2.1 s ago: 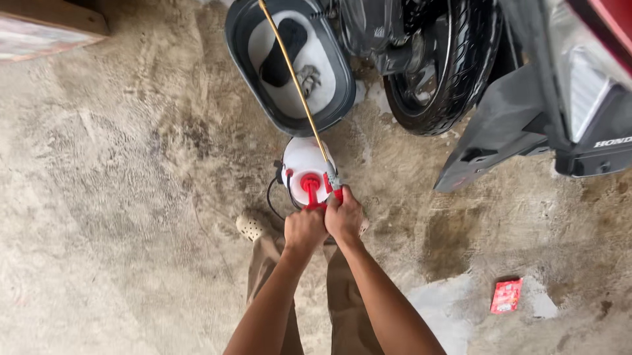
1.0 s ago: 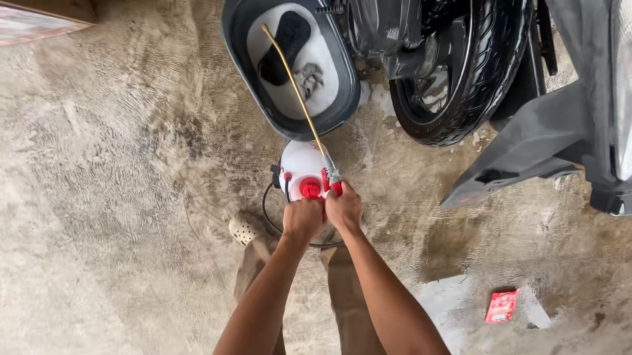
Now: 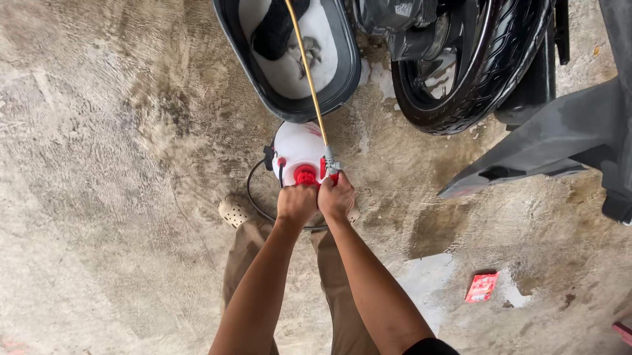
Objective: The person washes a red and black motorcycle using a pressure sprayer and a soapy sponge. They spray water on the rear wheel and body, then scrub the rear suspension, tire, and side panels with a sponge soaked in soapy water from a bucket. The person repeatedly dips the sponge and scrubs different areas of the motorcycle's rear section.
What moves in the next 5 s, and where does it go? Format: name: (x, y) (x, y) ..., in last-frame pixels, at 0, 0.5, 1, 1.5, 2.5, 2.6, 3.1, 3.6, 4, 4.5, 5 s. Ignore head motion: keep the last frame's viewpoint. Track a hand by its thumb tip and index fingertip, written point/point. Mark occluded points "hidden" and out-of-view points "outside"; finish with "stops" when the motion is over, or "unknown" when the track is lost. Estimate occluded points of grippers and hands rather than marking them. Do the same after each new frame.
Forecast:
white pressure sprayer tank with red pump handle: (300, 155) (296, 154) (281, 155) (293, 147) (299, 150) (300, 151) (298, 153) (267, 147) (215, 124) (118, 122) (118, 122)
brass spray wand with red trigger grip: (316, 101) (315, 99) (310, 93) (320, 84) (353, 124) (350, 128) (345, 147) (346, 136) (331, 131) (358, 144) (350, 173)
left hand: (313, 197)/(309, 199) (313, 192)/(311, 197) (312, 222)/(306, 221) (307, 197)/(303, 200) (313, 187)/(290, 151) (302, 163)/(284, 148) (283, 176)/(275, 150) (255, 165)/(243, 148) (211, 149)/(190, 141) (223, 186)/(201, 180) (350, 253)/(341, 242)
right hand: (331, 178)/(331, 175) (328, 174)/(330, 174) (325, 188)/(331, 193) (323, 172)/(323, 182) (341, 189)/(344, 188) (341, 194)/(341, 196) (339, 210)/(337, 210) (329, 205)/(329, 204) (317, 196)/(322, 198) (319, 214)/(322, 210) (306, 273)/(317, 253)

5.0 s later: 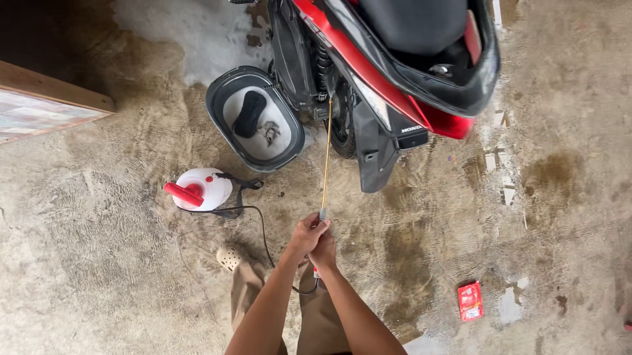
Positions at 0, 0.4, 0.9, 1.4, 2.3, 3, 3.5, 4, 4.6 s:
brass spray wand with red trigger grip: (325, 192) (333, 191) (329, 208) (319, 197) (241, 135) (256, 192) stops
dark gray plastic wash basin: (255, 118) (255, 118) (255, 118) (255, 118) (255, 118) (295, 159) (310, 178) stops
black wash sponge: (249, 114) (249, 114) (249, 114) (249, 114) (249, 114) (249, 114) (249, 114) (314, 189) (316, 191)
left hand: (326, 222)/(324, 222) (341, 225)/(332, 224) (340, 226)/(331, 233) (330, 230)/(314, 215) (273, 149)/(254, 143) (301, 174)/(301, 172) (312, 200)/(312, 203) (318, 197)/(304, 176) (309, 191)/(302, 179)
right hand: (307, 234)/(312, 227) (316, 241)/(320, 234) (319, 250)/(317, 251) (312, 249)/(307, 237) (271, 153)/(262, 153) (313, 190)/(314, 180) (326, 220)/(325, 209) (328, 191)/(311, 171) (324, 191)/(320, 169)

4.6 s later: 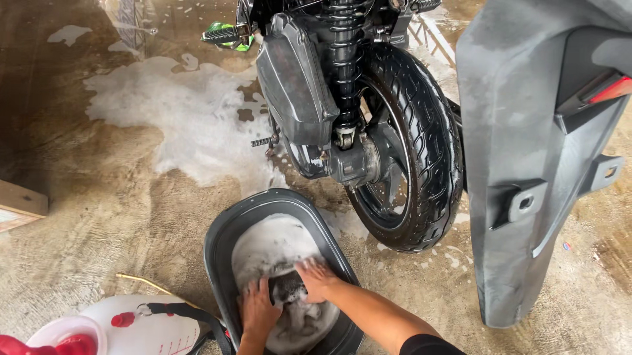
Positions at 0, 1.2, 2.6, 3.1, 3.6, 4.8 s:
black wash sponge: (287, 286) (306, 301) (219, 279) (283, 271) (318, 90) (326, 58)
small gray rag: (304, 316) (304, 316) (296, 300) (317, 306) (317, 306) hidden
left hand: (278, 304)/(266, 280) (275, 279)/(269, 271) (293, 301)/(274, 279) (297, 273)/(286, 244) (311, 97)/(255, 54) (333, 56)/(331, 7)
right hand: (305, 301)/(297, 261) (289, 286)/(302, 281) (304, 293)/(305, 283) (301, 238)/(322, 206) (376, 86)/(402, 72) (357, 44)/(363, 31)

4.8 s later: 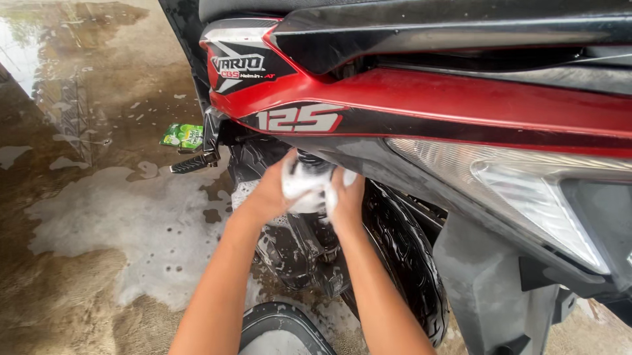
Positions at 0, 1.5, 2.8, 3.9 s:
black wash sponge: (310, 183) (308, 202) (271, 155) (337, 156)
left hand: (316, 191)/(308, 144) (277, 178)/(263, 147) (281, 165)/(254, 147) (287, 171)/(265, 148)
right hand: (337, 167)/(341, 150) (353, 153)/(353, 148) (362, 153)/(357, 149) (324, 145)/(337, 132)

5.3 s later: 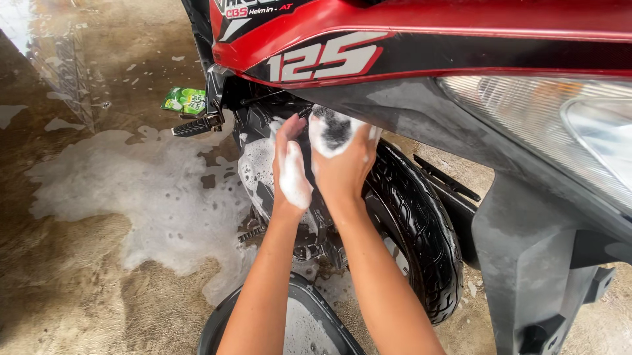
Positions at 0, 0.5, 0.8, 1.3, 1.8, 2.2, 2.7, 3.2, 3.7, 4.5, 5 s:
black wash sponge: (334, 130) (297, 110) (343, 136) (340, 133) (348, 132) (335, 144) (336, 137) (327, 139) (324, 131) (324, 137) (329, 134)
left hand: (292, 142)/(295, 118) (297, 139)/(265, 116) (295, 140)/(269, 113) (287, 145)/(274, 116) (289, 145)/(263, 120) (284, 144)/(256, 120) (313, 143)/(290, 125) (340, 158)/(311, 127) (297, 137)/(284, 116) (305, 147)/(293, 122) (345, 159)/(318, 141)
right hand: (314, 122)/(349, 106) (371, 100)/(349, 108) (328, 127)/(361, 109) (339, 118)/(341, 110) (328, 126)/(344, 111) (358, 130)/(356, 109) (323, 145)/(358, 120) (361, 117)/(346, 116) (308, 139)/(346, 128) (309, 155)/(354, 126) (362, 115)/(348, 117)

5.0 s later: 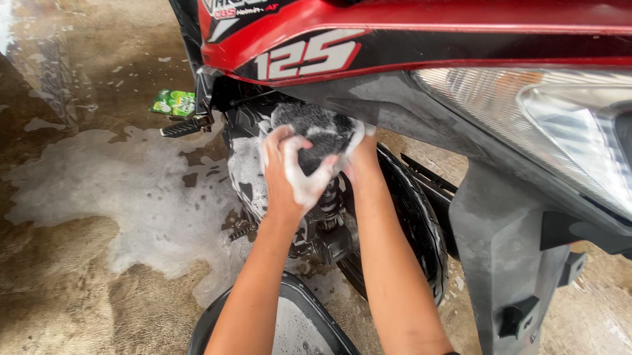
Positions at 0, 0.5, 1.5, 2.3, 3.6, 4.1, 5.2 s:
black wash sponge: (316, 133) (315, 145) (334, 145) (338, 141) (336, 158) (333, 208) (332, 222)
left hand: (332, 159)/(304, 141) (303, 156)/(281, 115) (292, 144)/(288, 131) (288, 147)/(289, 122) (277, 130)/(272, 101) (308, 152)/(287, 125) (312, 185)/(292, 154)
right hand: (349, 114)/(335, 116) (357, 116)/(345, 110) (323, 174)/(324, 171) (337, 148)/(341, 141) (324, 168)/(331, 167) (319, 207)/(331, 194) (320, 229)/(326, 213)

